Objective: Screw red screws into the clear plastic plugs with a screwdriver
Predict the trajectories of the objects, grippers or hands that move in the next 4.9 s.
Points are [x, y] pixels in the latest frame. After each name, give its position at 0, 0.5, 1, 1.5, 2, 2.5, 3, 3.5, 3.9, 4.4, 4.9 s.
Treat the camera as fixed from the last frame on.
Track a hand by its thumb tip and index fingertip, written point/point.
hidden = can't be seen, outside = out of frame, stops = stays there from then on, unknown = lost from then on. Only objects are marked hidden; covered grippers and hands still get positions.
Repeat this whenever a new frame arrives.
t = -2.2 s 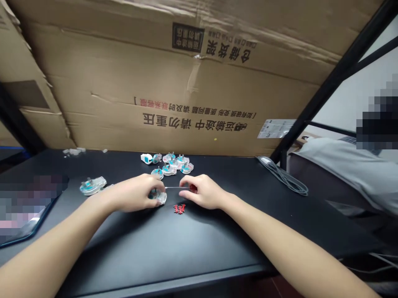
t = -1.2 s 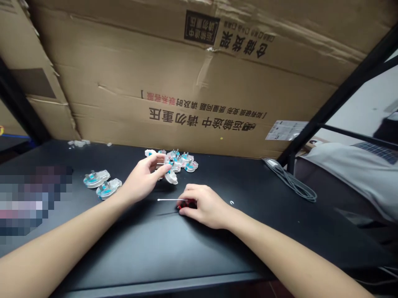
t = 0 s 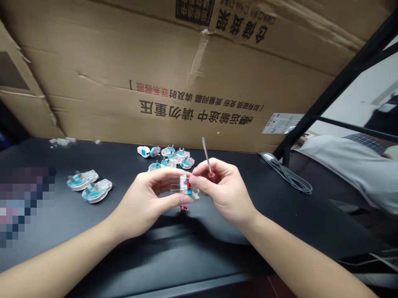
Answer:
red-handled screwdriver: [210, 171] [210, 173] [207, 172] [207, 171] [206, 175] [212, 171] [211, 174] [218, 168] [216, 169] [213, 176] [212, 176]
clear plastic plug with teal insert: [188, 186] [187, 187] [187, 187] [186, 185] [186, 186] [182, 181] [182, 185] [172, 174] [173, 174] [172, 176] [174, 183]
small red screw piece: [189, 184] [191, 184] [190, 182] [188, 179] [189, 182] [176, 172] [176, 175] [174, 169] [173, 168] [176, 175] [177, 173]
left hand: [191, 200]/[193, 178] [192, 200]/[195, 176] [192, 198]/[196, 176] [192, 196]/[194, 176] [190, 197]/[191, 177] [180, 178]/[188, 165] [180, 180]/[187, 169] [178, 180]/[181, 166] [177, 176]/[181, 161] [174, 185]/[181, 169] [176, 179]/[183, 174]
right hand: [188, 180]/[193, 178] [189, 178]/[195, 178] [188, 175]/[190, 181] [188, 178]/[185, 179] [189, 176]/[191, 188] [208, 170]/[204, 176] [206, 172]/[201, 178] [215, 169]/[216, 169] [213, 170]/[211, 170] [210, 169]/[208, 177] [204, 178]/[201, 181]

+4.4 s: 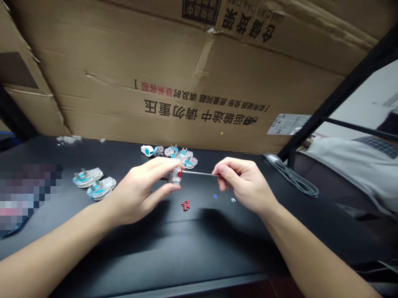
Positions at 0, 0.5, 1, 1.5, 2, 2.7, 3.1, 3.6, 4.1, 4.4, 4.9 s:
red-handled screwdriver: [218, 175] [216, 175] [219, 171] [212, 209] [209, 230] [215, 216] [218, 214] [220, 220] [223, 222] [224, 218] [223, 215]
clear plastic plug with teal insert: [176, 175] [178, 181] [182, 184] [192, 214] [189, 229] [196, 216] [200, 217] [201, 220] [200, 217] [200, 219] [197, 210]
small red screw piece: [180, 174] [181, 171] [179, 171] [194, 194] [196, 203] [195, 197] [196, 195] [198, 195] [197, 196] [198, 195] [195, 193]
left hand: [178, 184]/[186, 168] [180, 178]/[187, 173] [181, 174]/[188, 167] [199, 197]/[201, 204] [202, 209]/[201, 216] [200, 207]/[203, 205] [201, 208]/[201, 205] [201, 205]/[203, 202] [203, 211]/[203, 204] [203, 207]/[207, 202] [202, 205]/[199, 201]
right hand: [215, 168]/[213, 177] [208, 177]/[206, 181] [214, 172]/[210, 176] [203, 196]/[194, 197] [200, 209]/[201, 209] [201, 201]/[196, 200] [200, 199]/[197, 202] [202, 199]/[197, 202] [203, 198]/[199, 200] [203, 196]/[199, 199] [201, 195]/[197, 198]

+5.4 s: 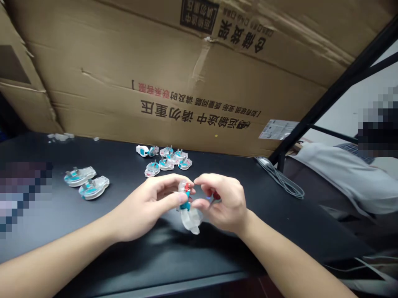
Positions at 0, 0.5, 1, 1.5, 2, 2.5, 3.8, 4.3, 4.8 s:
red-handled screwdriver: [215, 195] [208, 183] [208, 183] [207, 182] [205, 182] [209, 176] [197, 180] [188, 180] [190, 183]
clear plastic plug with teal insert: [188, 206] [178, 197] [179, 201] [178, 203] [167, 176] [164, 174] [164, 175] [164, 173] [168, 177]
small red screw piece: [187, 188] [179, 176] [180, 178] [179, 177] [170, 167] [166, 163] [168, 165] [166, 161] [173, 167]
left hand: [191, 193]/[198, 191] [177, 178]/[189, 174] [178, 179]/[189, 179] [178, 176]/[189, 179] [170, 172]/[173, 164] [166, 168]/[170, 162] [165, 165]/[170, 151] [164, 165]/[169, 151] [168, 167]/[174, 156]
right hand: [198, 198]/[195, 190] [201, 182]/[199, 192] [200, 182]/[195, 188] [200, 181]/[194, 186] [199, 186]/[204, 184] [210, 179]/[208, 179] [191, 181]/[188, 179] [187, 182]/[178, 182] [187, 186]/[179, 183]

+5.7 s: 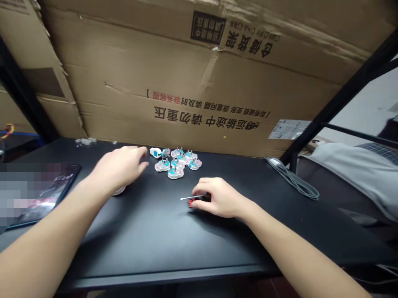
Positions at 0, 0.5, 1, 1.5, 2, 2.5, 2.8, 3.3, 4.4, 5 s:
red-handled screwdriver: [204, 196] [199, 199] [199, 203] [201, 206] [203, 200] [202, 205] [202, 205] [225, 178] stops
clear plastic plug with teal insert: [119, 190] [138, 183] [151, 177] [164, 172] [178, 177] [179, 168] [178, 169] [201, 175] [210, 181] [211, 183]
small red screw piece: hidden hidden hidden hidden [192, 208] [194, 211] [194, 209] [208, 181] stops
left hand: [148, 165]/[148, 163] [138, 187]/[138, 187] unknown
right hand: [192, 205]/[192, 200] [193, 204]/[191, 204] [192, 206]/[190, 207] [198, 208]/[191, 210] [195, 205]/[186, 195] [195, 210]/[189, 208] [197, 210]/[192, 210] [206, 181]/[208, 183] stops

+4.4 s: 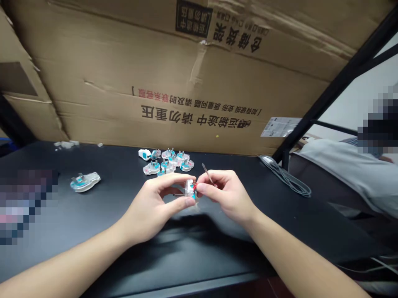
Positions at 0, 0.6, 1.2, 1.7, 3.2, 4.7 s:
small red screw piece: [196, 188] [196, 188] [194, 189] [194, 189] [196, 190] [186, 183]
left hand: [197, 202]/[198, 183] [196, 203]/[198, 181] [197, 203]/[198, 183] [198, 203]/[199, 184] [199, 203]/[199, 183] [191, 194]/[191, 178]
right hand: [194, 186]/[196, 192] [195, 185]/[196, 191] [194, 185]/[196, 191] [192, 186]/[194, 190] [194, 178]/[196, 191] [209, 176]/[205, 177]

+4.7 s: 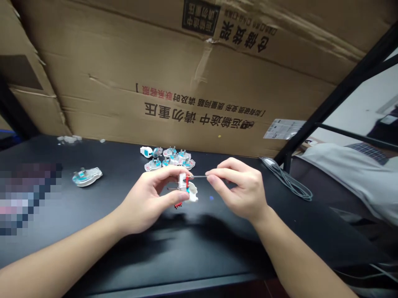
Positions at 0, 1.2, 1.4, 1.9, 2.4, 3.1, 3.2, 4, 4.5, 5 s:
red-handled screwdriver: [218, 177] [223, 174] [221, 179] [215, 182] [211, 203] [206, 213] [205, 213] [219, 215] [220, 208] [214, 193]
clear plastic plug with teal insert: [188, 185] [182, 182] [181, 185] [180, 184] [187, 211] [187, 223] [187, 223] [195, 221] [195, 207] [188, 191]
small red screw piece: [187, 181] [182, 177] [183, 179] [183, 177] [190, 187] [193, 196] [193, 196] [196, 198] [196, 194] [189, 183]
left hand: [192, 192]/[192, 177] [182, 185]/[188, 179] [180, 186]/[186, 181] [181, 187]/[186, 182] [191, 186]/[198, 196] [195, 198]/[204, 210] [196, 199]/[205, 208] [198, 206]/[212, 206] [201, 205]/[210, 196] [187, 189]/[195, 174]
right hand: [210, 175]/[206, 176] [219, 176]/[218, 176] [220, 175]/[219, 181] [209, 182]/[208, 191] [203, 195]/[193, 192] [199, 202]/[193, 204] [199, 202]/[193, 205] [201, 203]/[195, 203] [201, 199]/[198, 199] [200, 197]/[192, 187]

